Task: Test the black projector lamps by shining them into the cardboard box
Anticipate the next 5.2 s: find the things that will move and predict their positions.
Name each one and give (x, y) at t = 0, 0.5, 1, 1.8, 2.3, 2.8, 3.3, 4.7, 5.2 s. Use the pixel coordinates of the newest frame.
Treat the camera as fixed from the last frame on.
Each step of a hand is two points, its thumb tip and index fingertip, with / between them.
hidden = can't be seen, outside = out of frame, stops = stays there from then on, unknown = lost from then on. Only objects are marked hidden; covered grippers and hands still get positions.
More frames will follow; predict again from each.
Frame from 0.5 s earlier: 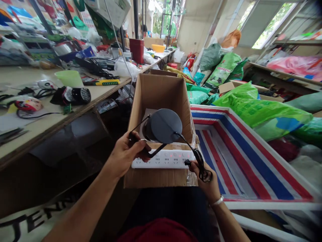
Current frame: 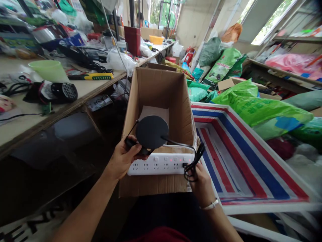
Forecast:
black projector lamp with cord: (151, 133) (147, 132) (145, 129) (143, 129) (143, 129) (143, 130) (143, 131) (144, 133) (160, 136)
white power strip: (161, 165) (161, 162) (164, 162) (165, 161) (166, 161) (166, 161) (166, 161) (167, 160) (150, 163)
left hand: (144, 145)/(137, 140) (147, 135)/(144, 137) (148, 132)/(146, 133) (146, 132)/(141, 132) (145, 131)/(141, 131) (145, 132)/(141, 130) (144, 134)/(140, 130) (148, 134)/(142, 137) (149, 139)/(145, 138)

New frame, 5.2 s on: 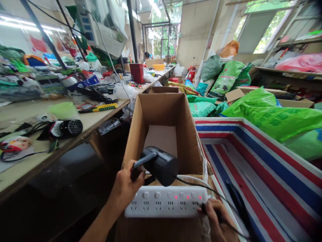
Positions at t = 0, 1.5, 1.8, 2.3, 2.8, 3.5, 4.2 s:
black projector lamp with cord: (160, 165) outside (189, 239) (191, 237) (189, 235) outside (180, 239)
left hand: (145, 171)/(142, 170) outside/(179, 199) (181, 237)/(173, 198) (174, 211)/(176, 195) (174, 209)/(177, 197) outside/(190, 209) outside/(178, 205)
right hand: (205, 205)/(204, 207) outside unknown

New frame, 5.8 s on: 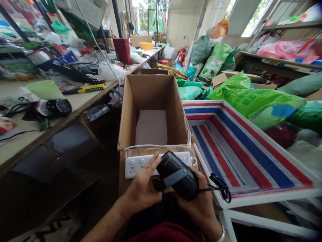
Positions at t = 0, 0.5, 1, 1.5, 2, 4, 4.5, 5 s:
black projector lamp with cord: (178, 175) (179, 182) (182, 184) (184, 185) (188, 184) hidden hidden hidden
white power strip: (150, 165) (150, 165) (150, 165) (150, 165) (150, 165) (150, 165) (160, 165) (157, 162)
left hand: (157, 187)/(159, 157) (164, 167)/(167, 155) (165, 189)/(173, 156) (170, 184)/(170, 161) (172, 184)/(166, 169) (146, 189)/(143, 175) (126, 183)/(125, 174) (130, 170)/(125, 167)
right hand: (178, 188)/(191, 168) (194, 186)/(185, 180) (198, 177)/(178, 194) (189, 202)/(189, 181) (185, 201)/(193, 177) unknown

